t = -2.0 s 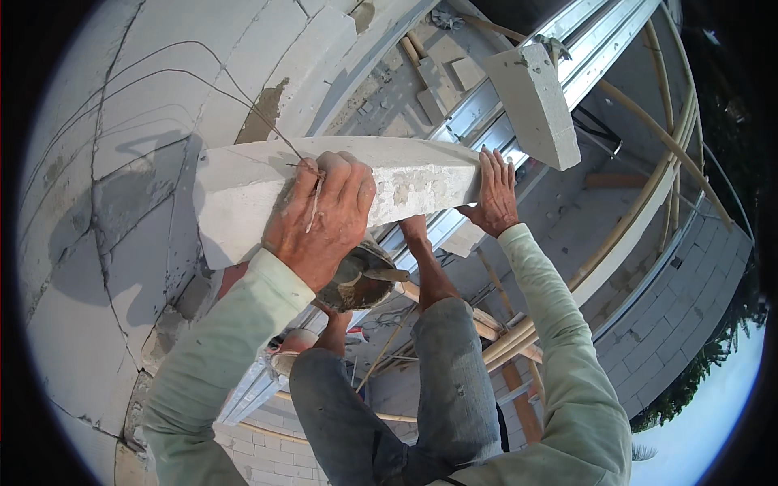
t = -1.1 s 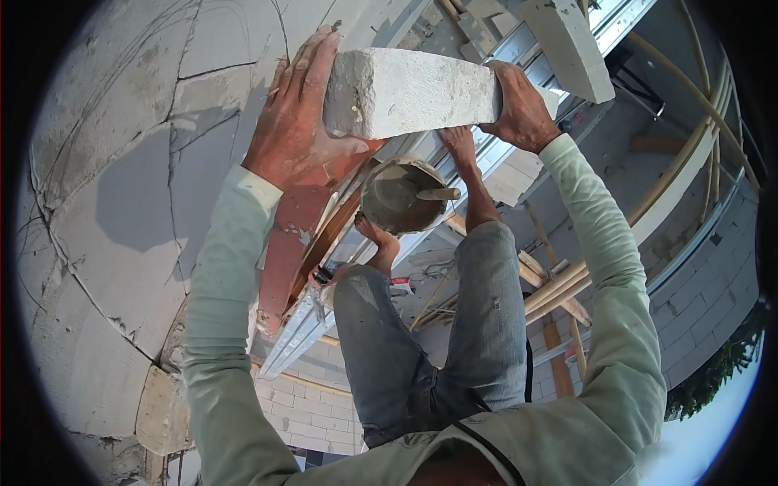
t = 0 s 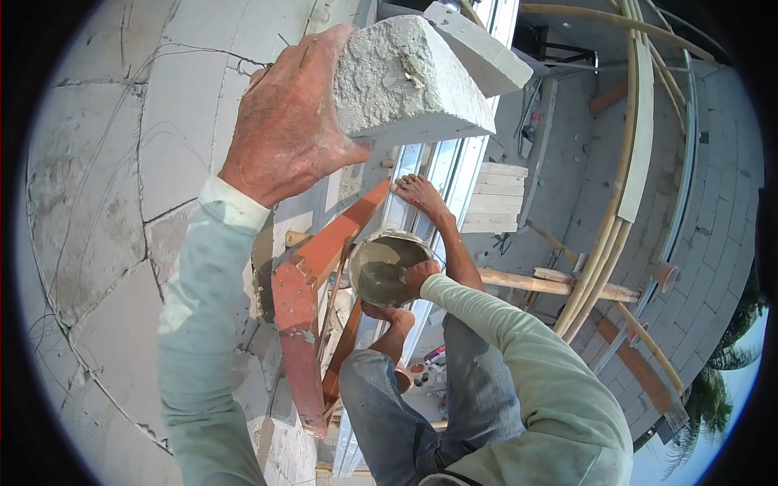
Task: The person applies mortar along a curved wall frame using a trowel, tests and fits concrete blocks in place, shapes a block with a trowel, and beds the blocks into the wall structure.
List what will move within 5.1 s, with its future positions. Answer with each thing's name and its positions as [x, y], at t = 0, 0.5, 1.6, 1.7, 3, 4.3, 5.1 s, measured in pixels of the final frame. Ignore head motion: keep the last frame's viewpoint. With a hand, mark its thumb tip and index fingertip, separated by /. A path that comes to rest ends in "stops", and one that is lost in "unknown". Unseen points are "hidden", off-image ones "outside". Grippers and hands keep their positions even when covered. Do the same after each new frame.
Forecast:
long white concrete block: [407, 85] [420, 80] [530, 76] [523, 77] [505, 69] hidden [452, 52]
masonry trowel: [395, 275] [390, 280] [631, 64] [651, 57] [590, 60] [530, 32] [546, 3]
left hand: [351, 132]/[357, 24] [358, 128]/[350, 24] [500, 121]/[496, 26] [498, 120]/[492, 27] [474, 105]/[459, 11] unknown
right hand: [413, 284]/[416, 278] [417, 303]/[419, 287] [598, 168]/[619, 147] [607, 164]/[629, 148] [583, 153]/[609, 132] [538, 130]/[563, 108] [562, 125]/[587, 90]

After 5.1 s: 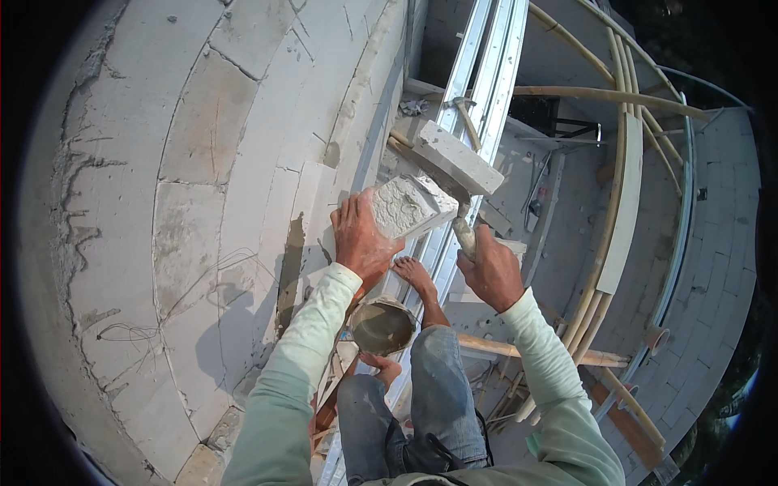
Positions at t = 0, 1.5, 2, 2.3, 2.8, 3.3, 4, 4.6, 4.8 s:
long white concrete block: [407, 207] [396, 215] [396, 209] [400, 212] [391, 219] [376, 232] [357, 269] [355, 276] [361, 267]
masonry trowel: [447, 188] [423, 200] [446, 183] [449, 184] [434, 177] [465, 260] [403, 340] [381, 332] [381, 332]
left hand: [397, 235]/[370, 185] [386, 238]/[358, 191] [384, 239]/[356, 190] [390, 243]/[358, 197] [386, 243]/[359, 197] [389, 255]/[357, 208] [368, 289]/[337, 248] [381, 282]/[354, 244] [385, 274]/[362, 239]
right hand: [458, 255]/[476, 234] [448, 249]/[459, 234] [442, 245]/[456, 227] [438, 246]/[453, 230] [455, 235]/[466, 224] [470, 305]/[483, 296] [401, 344]/[409, 333] [372, 301]/[354, 241] [403, 271]/[366, 229]

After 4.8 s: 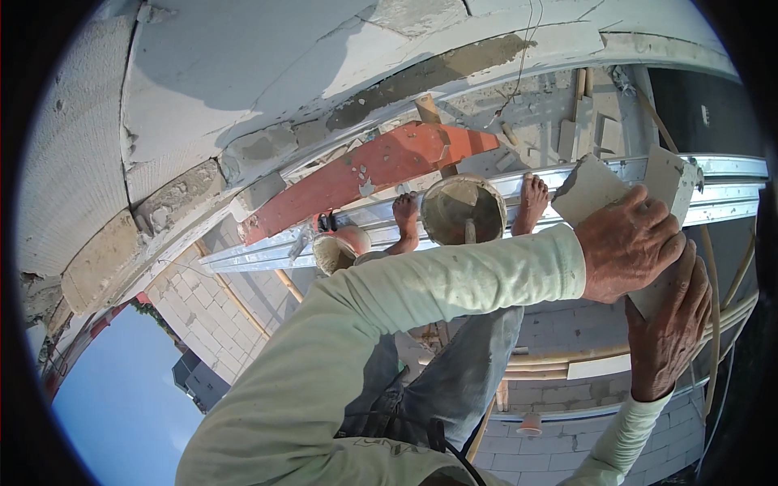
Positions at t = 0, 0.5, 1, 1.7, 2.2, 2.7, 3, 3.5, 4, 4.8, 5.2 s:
long white concrete block: [614, 225] [634, 254] [664, 258] [665, 253] [645, 266] [587, 250] [563, 230] [548, 217] [555, 208] [563, 179] [563, 180]
masonry trowel: [469, 228] [469, 228] [469, 228] [469, 228] [469, 228] [469, 228] [469, 228] [469, 228] [469, 228] [468, 234] [450, 226]
left hand: [624, 271]/[666, 232] [353, 139]/[356, 128] [358, 108]/[366, 94] [356, 107]/[361, 99] [348, 229]/[344, 222] [413, 236]/[411, 224] [504, 267]/[511, 189] [499, 242]/[521, 183] [490, 223]/[504, 151] [512, 200]/[521, 120] [519, 202]/[531, 119]
right hand: [632, 290]/[686, 245] [656, 303]/[691, 264] [528, 189]/[531, 175] [526, 183]/[532, 172] [521, 181]/[527, 171] [606, 313]/[648, 278] [580, 298]/[620, 247] [557, 298]/[611, 250] [544, 281]/[565, 267] [457, 256]/[474, 249] [457, 218]/[453, 223]

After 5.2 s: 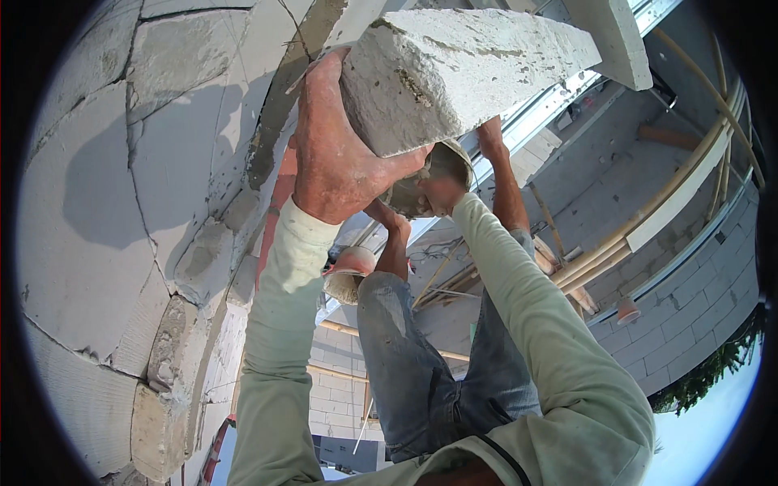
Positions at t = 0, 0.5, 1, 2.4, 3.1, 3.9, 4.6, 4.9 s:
long white concrete block: [450, 73] [478, 83] [528, 41] outside outside outside outside outside
masonry trowel: [419, 194] [418, 205] [475, 235] hidden outside hidden hidden hidden
left hand: [423, 139]/[347, 44] [430, 147]/[382, 38] [473, 110]/outside [547, 51]/outside [528, 33]/outside [520, 28]/outside [513, 25]/outside [514, 26]/outside
right hand: [418, 183]/[420, 190] [407, 222]/[422, 220] [466, 275]/[474, 260] [702, 121]/[728, 108] [666, 95]/[693, 79] unknown

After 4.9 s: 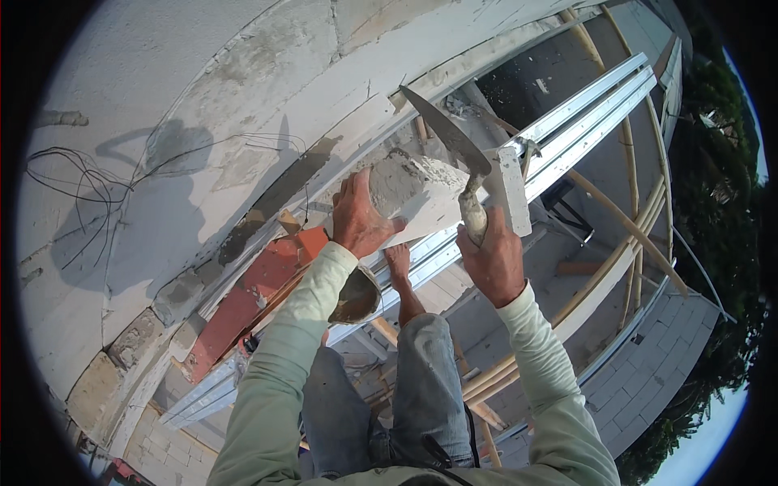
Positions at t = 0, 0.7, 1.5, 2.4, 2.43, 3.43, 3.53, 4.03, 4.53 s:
long white concrete block: [413, 194] [414, 196] [406, 210] [368, 234] [368, 234] [351, 274] [350, 269] [347, 269] [347, 276]
masonry trowel: [459, 148] [471, 141] [509, 240] [372, 291] [368, 292] [377, 313] [377, 315] [370, 319] [452, 241]
left hand: [400, 219]/[368, 166] [399, 224]/[370, 173] [385, 238]/[362, 182] [362, 258]/[349, 209] [361, 258]/[348, 211] [354, 295]/[337, 248] [351, 290]/[332, 246] [345, 292]/[328, 245] [344, 302]/[329, 265]
right hand: [458, 232]/[476, 219] [459, 235]/[479, 222] [464, 292]/[476, 288] [406, 322]/[413, 311] [396, 318]/[402, 307] [389, 304]/[387, 291] [391, 306]/[387, 293] [406, 325]/[399, 312] [490, 272]/[486, 254]

